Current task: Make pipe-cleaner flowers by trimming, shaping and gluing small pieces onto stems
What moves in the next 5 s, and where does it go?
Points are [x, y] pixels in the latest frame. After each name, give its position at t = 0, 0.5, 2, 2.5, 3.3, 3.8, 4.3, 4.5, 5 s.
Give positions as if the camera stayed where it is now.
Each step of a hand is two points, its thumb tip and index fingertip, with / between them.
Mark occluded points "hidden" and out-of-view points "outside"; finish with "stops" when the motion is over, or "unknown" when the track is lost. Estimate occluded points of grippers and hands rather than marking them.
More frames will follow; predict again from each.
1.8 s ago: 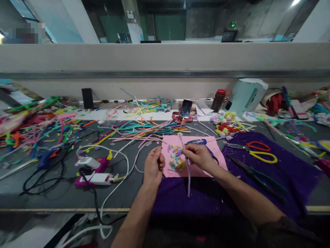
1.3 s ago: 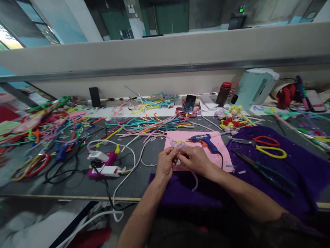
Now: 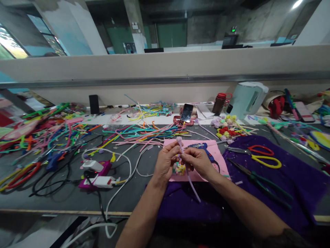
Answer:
lavender pipe-cleaner stem with flower head: [188, 172] [187, 172] [188, 175] [188, 173] [189, 175] [190, 174] [175, 183] [170, 184] [176, 188]
left hand: [180, 147]/[181, 143] [179, 148]/[179, 146] [177, 149]/[179, 153] [177, 149]/[179, 150] [178, 150]/[180, 153] [182, 152]/[183, 153] [171, 152]/[172, 154] [171, 153]/[172, 154] [181, 157]/[182, 158]
right hand: [182, 155]/[183, 160] [180, 157]/[182, 164] [179, 158]/[182, 165] [182, 156]/[185, 163] [180, 159]/[183, 167] [181, 158]/[185, 165] [196, 145]/[195, 148] [198, 150]/[199, 152] [206, 161]/[206, 163]

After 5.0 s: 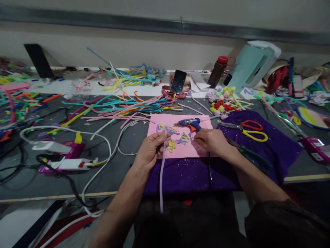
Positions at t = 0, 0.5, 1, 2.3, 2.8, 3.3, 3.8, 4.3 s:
lavender pipe-cleaner stem with flower head: [162, 169] [163, 170] [163, 170] [162, 168] [160, 172] [163, 173] [165, 176] [161, 181]
left hand: [168, 135]/[170, 136] [168, 136]/[170, 136] [169, 137]/[171, 138] [165, 135]/[168, 135] [165, 136]/[168, 136] [172, 139]/[171, 141] [174, 141]/[172, 147] [172, 140]/[171, 146]
right hand: [196, 139]/[196, 140] [198, 135]/[196, 135] [190, 137]/[190, 138] [178, 140]/[179, 140] [176, 138]/[173, 139] [178, 140]/[177, 142] [176, 143]/[177, 144] [178, 140]/[175, 141]

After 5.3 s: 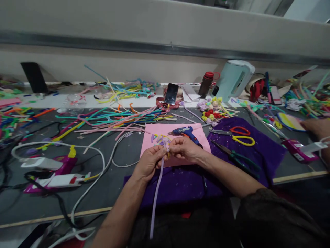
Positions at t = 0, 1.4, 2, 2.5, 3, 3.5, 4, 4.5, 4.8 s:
lavender pipe-cleaner stem with flower head: [158, 187] [158, 185] [158, 179] [161, 176] [162, 176] [161, 177] [161, 177] [159, 174] [160, 174]
blue hot glue gun: [185, 132] [190, 113] [183, 127] [184, 138] [181, 143] [180, 143] [179, 144] [187, 134] [191, 125]
left hand: [168, 149]/[165, 157] [162, 146]/[160, 152] [154, 144]/[154, 151] [155, 144]/[155, 151] [156, 144]/[156, 151] stops
right hand: [170, 149]/[171, 150] [194, 122]/[193, 121] [185, 144]/[181, 134] [185, 151]/[179, 153] [182, 156]/[181, 157] [182, 155]/[182, 157] [181, 156]/[182, 158] [188, 146]/[190, 155] [191, 131]/[193, 132]

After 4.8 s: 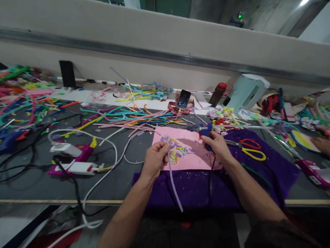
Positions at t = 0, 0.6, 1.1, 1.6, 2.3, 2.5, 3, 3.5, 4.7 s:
lavender pipe-cleaner stem with flower head: [171, 174] [167, 187] [165, 195] [151, 191] [153, 192] [154, 191] [153, 191] [153, 190] [151, 189]
blue hot glue gun: [203, 130] [192, 138] stops
left hand: [172, 145]/[169, 150] [174, 148]/[172, 156] [177, 151]/[174, 159] [180, 160]/[178, 166] [183, 163]/[179, 169] [182, 163]/[178, 169] [183, 163]/[179, 169] [183, 164]/[179, 169] [184, 162]/[183, 167]
right hand: [202, 136]/[204, 138] [196, 139]/[198, 138] [182, 153]/[179, 154] [190, 151]/[188, 152] [189, 156]/[186, 157] [189, 156]/[186, 157] [188, 158]/[187, 160] [189, 158]/[185, 159] [189, 153]/[182, 152]

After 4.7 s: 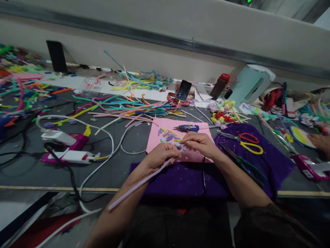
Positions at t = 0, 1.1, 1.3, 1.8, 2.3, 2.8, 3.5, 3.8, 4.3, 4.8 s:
lavender pipe-cleaner stem with flower head: [146, 179] [146, 177] [147, 181] [169, 173] [171, 167] [179, 168] [175, 170] stops
left hand: [182, 153]/[180, 158] [181, 151]/[178, 157] [180, 148]/[178, 154] [178, 143]/[173, 148] [177, 143]/[171, 146] [176, 142]/[172, 146] [181, 146]/[178, 149] [181, 147]/[178, 150] [181, 146]/[178, 149] [180, 145]/[178, 148]
right hand: [187, 144]/[180, 143] [186, 144]/[181, 143] [193, 133]/[186, 132] [182, 144]/[181, 146] [172, 152]/[176, 157] [175, 149]/[179, 155] [180, 142]/[182, 146] [180, 143]/[182, 146] [180, 144]/[182, 145] [186, 136]/[186, 139]

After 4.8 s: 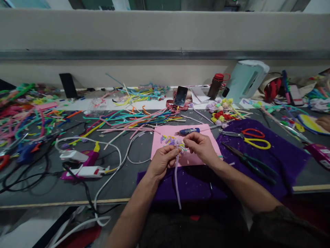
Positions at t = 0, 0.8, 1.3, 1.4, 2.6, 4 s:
lavender pipe-cleaner stem with flower head: [176, 174] [167, 174] [169, 171] stops
right hand: [185, 141]/[186, 143] [200, 137]/[200, 140] [195, 146]/[196, 148] [195, 146]/[195, 148] [191, 145]/[189, 143] [191, 144]/[191, 146]

